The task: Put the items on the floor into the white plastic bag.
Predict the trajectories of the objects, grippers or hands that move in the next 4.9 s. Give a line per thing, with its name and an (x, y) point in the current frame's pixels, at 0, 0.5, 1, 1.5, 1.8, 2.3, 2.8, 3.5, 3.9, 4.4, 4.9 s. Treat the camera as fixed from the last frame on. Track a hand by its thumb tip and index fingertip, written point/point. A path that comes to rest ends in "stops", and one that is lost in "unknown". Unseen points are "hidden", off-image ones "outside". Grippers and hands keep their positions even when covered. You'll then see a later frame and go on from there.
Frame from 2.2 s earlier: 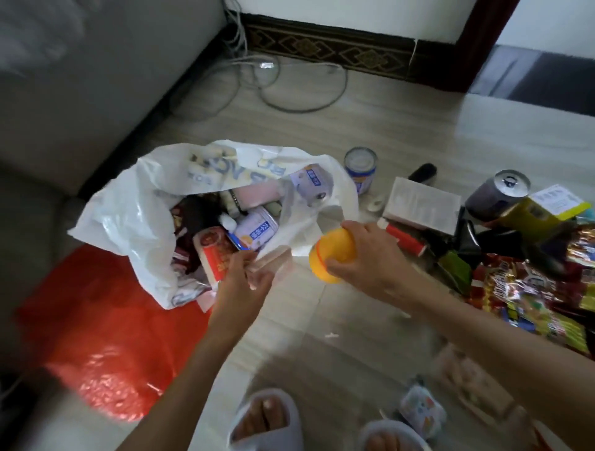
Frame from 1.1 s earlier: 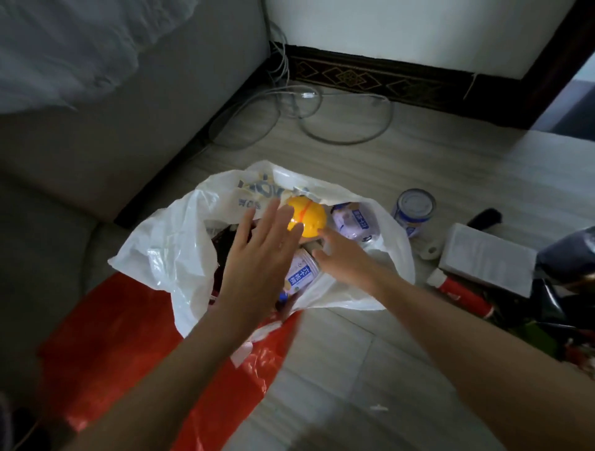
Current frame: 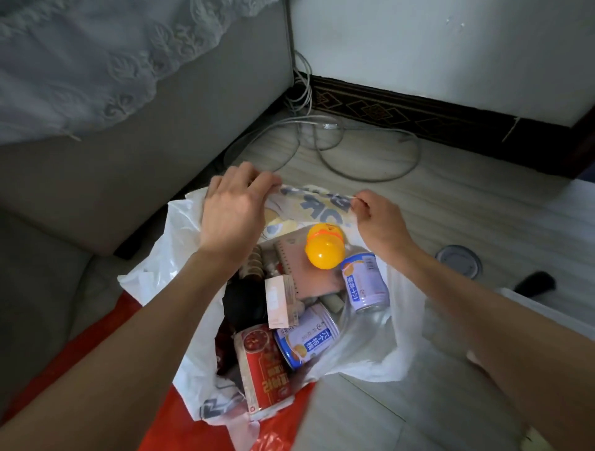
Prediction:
white plastic bag: (279, 293) (384, 326) stops
flat pink printed packet: outside outside outside outside outside outside (430, 440) (306, 263) stops
flat white box with red corner: hidden hidden outside outside outside outside outside (348, 330) stops
left hand: (267, 187)/(271, 184) (321, 258)/(326, 226) outside outside outside outside outside (328, 355)/(308, 328) outside outside outside
right hand: (358, 197)/(355, 205) (415, 254)/(411, 219) outside outside outside outside outside (412, 368)/(403, 353) outside outside outside

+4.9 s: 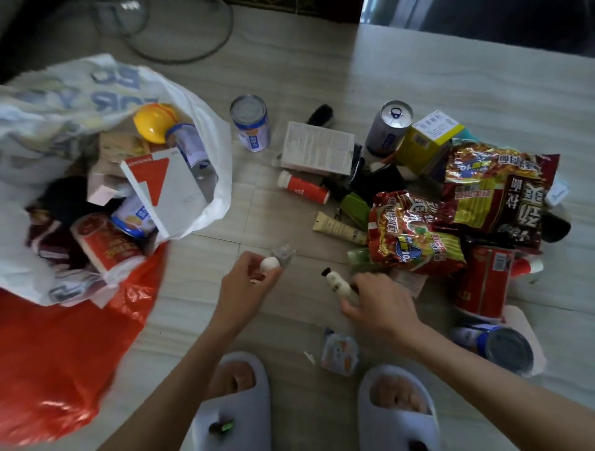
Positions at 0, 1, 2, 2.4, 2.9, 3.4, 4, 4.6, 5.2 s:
small clear bottle with white ball cap: (276, 259) (93, 152) (129, 139) (129, 139) (129, 139) hidden hidden hidden hidden
pale cream tube with black cap: (339, 285) (151, 142) (179, 151) stops
small white and blue packet: (339, 353) hidden (348, 356) (324, 309) (102, 218) (94, 161) (85, 157) stops
lavender can with blue rim: (495, 345) hidden (479, 341) (432, 329) (183, 179) (133, 139) (163, 137) stops
red tube with white cap: (303, 187) (303, 187) (303, 187) (303, 187) (303, 187) (303, 187) (303, 187) (303, 187) (284, 234)
white box with fine print: (318, 148) (318, 148) (318, 148) (318, 148) (318, 148) (318, 148) (318, 148) (307, 146) (304, 143)
left hand: (280, 267)/(270, 266) (95, 155)/(88, 156) (329, 410)/(348, 356) (344, 318)/(325, 278) (118, 220)/(83, 207) (94, 170)/(89, 162) (232, 242)/(237, 219) (284, 212)/(295, 195) (279, 238)/(278, 222)
right hand: (339, 292)/(347, 285) (150, 155)/(150, 138) (464, 362)/(481, 324) (423, 328)/(434, 292) (174, 155)/(192, 155) (145, 132)/(143, 122) (306, 183)/(304, 162) (318, 163)/(327, 116) (305, 165)/(325, 130)

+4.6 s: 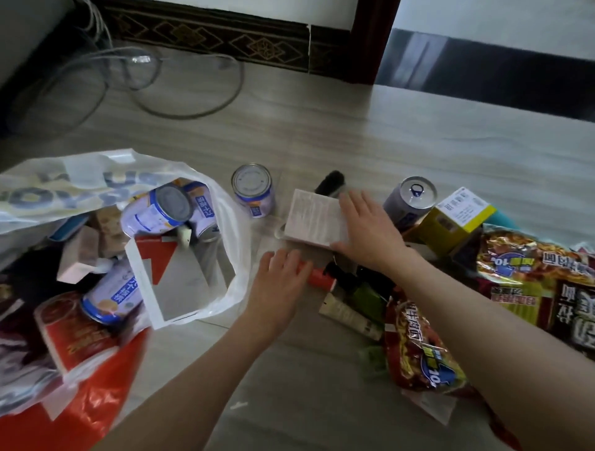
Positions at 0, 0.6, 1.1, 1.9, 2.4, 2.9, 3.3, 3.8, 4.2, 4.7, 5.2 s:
red tube with white cap: (319, 278) (285, 331) (72, 299) (26, 249) (37, 253) stops
white box with fine print: (316, 219) (314, 225) (149, 275) (84, 229) (81, 225) stops
white brush with black bristles: (325, 187) (325, 187) (325, 187) (325, 187) (325, 187) (325, 187) (298, 193) (199, 277) (15, 278) (31, 222) (31, 222)
small slim white bottle: hidden hidden (307, 222) (307, 222) (307, 222) (307, 222) (327, 238) (279, 242) (117, 222) (121, 202) (121, 202)
left hand: (287, 296)/(301, 275) (279, 338)/(279, 314) (68, 315)/(86, 306) (46, 267)/(54, 254) (159, 319)/(168, 279) (278, 259)/(289, 231) (289, 238)/(288, 223) (148, 307)/(171, 294) outside (36, 264)/(49, 249) (220, 250)/(223, 217)
right hand: (328, 243)/(341, 190) (314, 256)/(339, 213) (139, 299)/(183, 257) (108, 264)/(90, 240) (256, 245)/(255, 236) (330, 240)/(320, 216) (352, 262)/(349, 246) (290, 241)/(291, 270) (120, 232)/(113, 252) (128, 219)/(120, 216) (303, 245)/(305, 221)

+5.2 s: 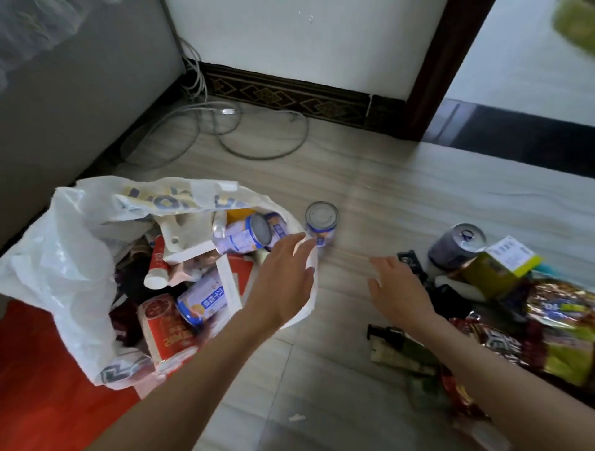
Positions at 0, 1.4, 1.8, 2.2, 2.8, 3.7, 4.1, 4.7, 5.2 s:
lavender can with blue rim: (321, 223) (192, 303) (166, 296) (158, 279) (167, 287) stops
small square black packet: (409, 261) (273, 248) (197, 222) (213, 255) stops
black tapered tube: (407, 290) (407, 290) (407, 290) (407, 290) (407, 290) hidden hidden (321, 370) (266, 329)
metal nippers: (386, 295) (386, 295) (386, 295) (386, 295) (386, 295) (386, 295) (362, 312) (358, 312) (164, 235)
green pump bottle: (400, 340) (400, 340) (400, 340) (400, 340) (400, 340) (421, 340) (419, 336) (409, 311) (237, 267)
left hand: (307, 269)/(308, 242) (212, 327)/(180, 278) (174, 317)/(148, 275) (161, 301)/(159, 278) (254, 323)/(258, 275) (346, 326)/(363, 315) (335, 332)/(338, 322) (337, 313)/(338, 311) (147, 263)/(151, 256)
right hand: (371, 273)/(370, 253) (273, 245)/(266, 245) (189, 220)/(187, 217) (222, 276)/(218, 251) (393, 336)/(394, 312) (424, 349)/(416, 313) (416, 347)/(413, 308) (399, 306)/(406, 289) (212, 243)/(235, 252)

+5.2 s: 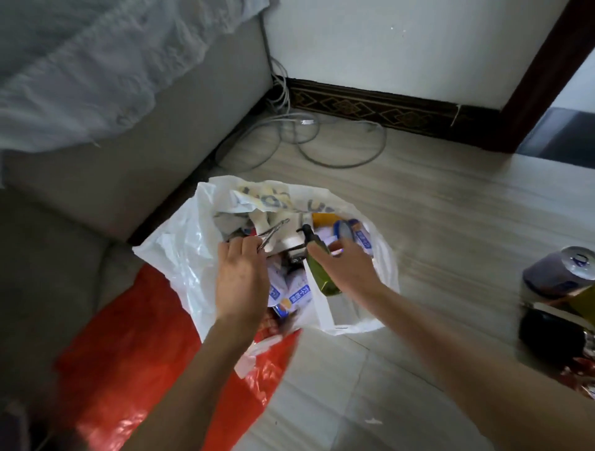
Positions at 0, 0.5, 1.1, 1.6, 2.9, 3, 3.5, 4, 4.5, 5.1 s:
white plastic bag: (270, 260) (270, 260) (270, 260) (270, 260) (263, 258) (263, 257) (254, 250) stops
black tapered tube: (348, 329) (299, 283) (299, 283) (318, 324) (315, 301) (316, 300) hidden hidden hidden hidden
green pump bottle: (321, 267) (272, 217) stops
pale yellow cream tube: (482, 384) (482, 384) (482, 384) (525, 401) (315, 216) (308, 211) stops
small light green tube: (526, 430) (526, 430) (526, 430) (526, 430) (526, 430) (526, 430) (526, 430) (526, 430) (516, 418) (305, 315)
dark red instant noodle packet: outside outside outside outside outside outside outside outside outside (360, 292)
left hand: (253, 256)/(256, 250) (270, 247)/(267, 232) (322, 354)/(308, 337) (318, 333)/(302, 319) (305, 317)/(306, 309) (308, 317)/(308, 308) (314, 335)/(314, 317) (510, 431)/(498, 387) (509, 431)/(490, 394) (307, 327)/(289, 308)
right hand: (308, 243)/(324, 253) (301, 241)/(293, 234) (479, 367)/(468, 337) (448, 379)/(435, 341) (317, 231)/(314, 231) (322, 236)/(321, 231) (438, 322)/(428, 299) outside outside (395, 317)/(378, 275)

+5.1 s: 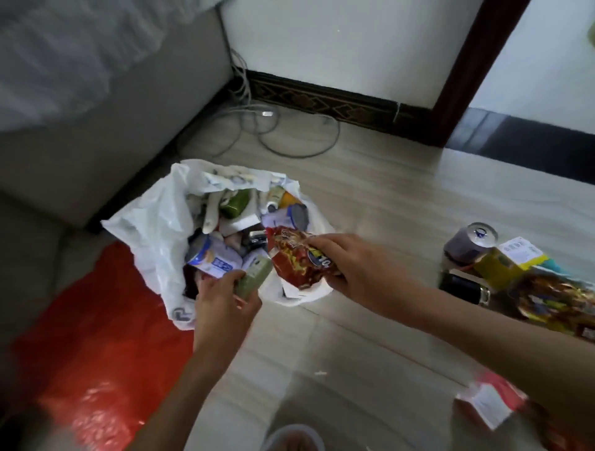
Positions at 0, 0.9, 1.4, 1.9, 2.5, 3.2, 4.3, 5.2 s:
white plastic bag: (218, 237) (259, 250) (253, 252) (251, 249) (226, 245) (226, 245) (226, 245) (264, 245)
small light green tube: (253, 277) (144, 217) (144, 217) (144, 217) hidden hidden hidden hidden
dark red instant noodle packet: (299, 257) (229, 197) (178, 210) (181, 213) (181, 213) (181, 213) (181, 213) hidden
dark red instant noodle packet: (556, 299) (556, 299) (556, 299) (556, 299) (556, 299) (547, 325) (289, 219) (183, 204)
black jar with silver band: (465, 287) (465, 287) (465, 287) (465, 287) (465, 287) (466, 296) (215, 219) hidden
left hand: (257, 291)/(243, 277) (162, 215)/(140, 207) (129, 210)/(124, 190) (117, 210)/(116, 203) (397, 322)/(397, 283) (437, 319)/(464, 287) (216, 251)/(203, 216) (122, 209)/(123, 199)
right hand: (326, 275)/(313, 242) (249, 214)/(235, 189) (188, 211)/(181, 209) (196, 237)/(195, 210) (494, 310)/(489, 263) (579, 323)/outside (289, 205)/(294, 199) (153, 216)/(166, 213)

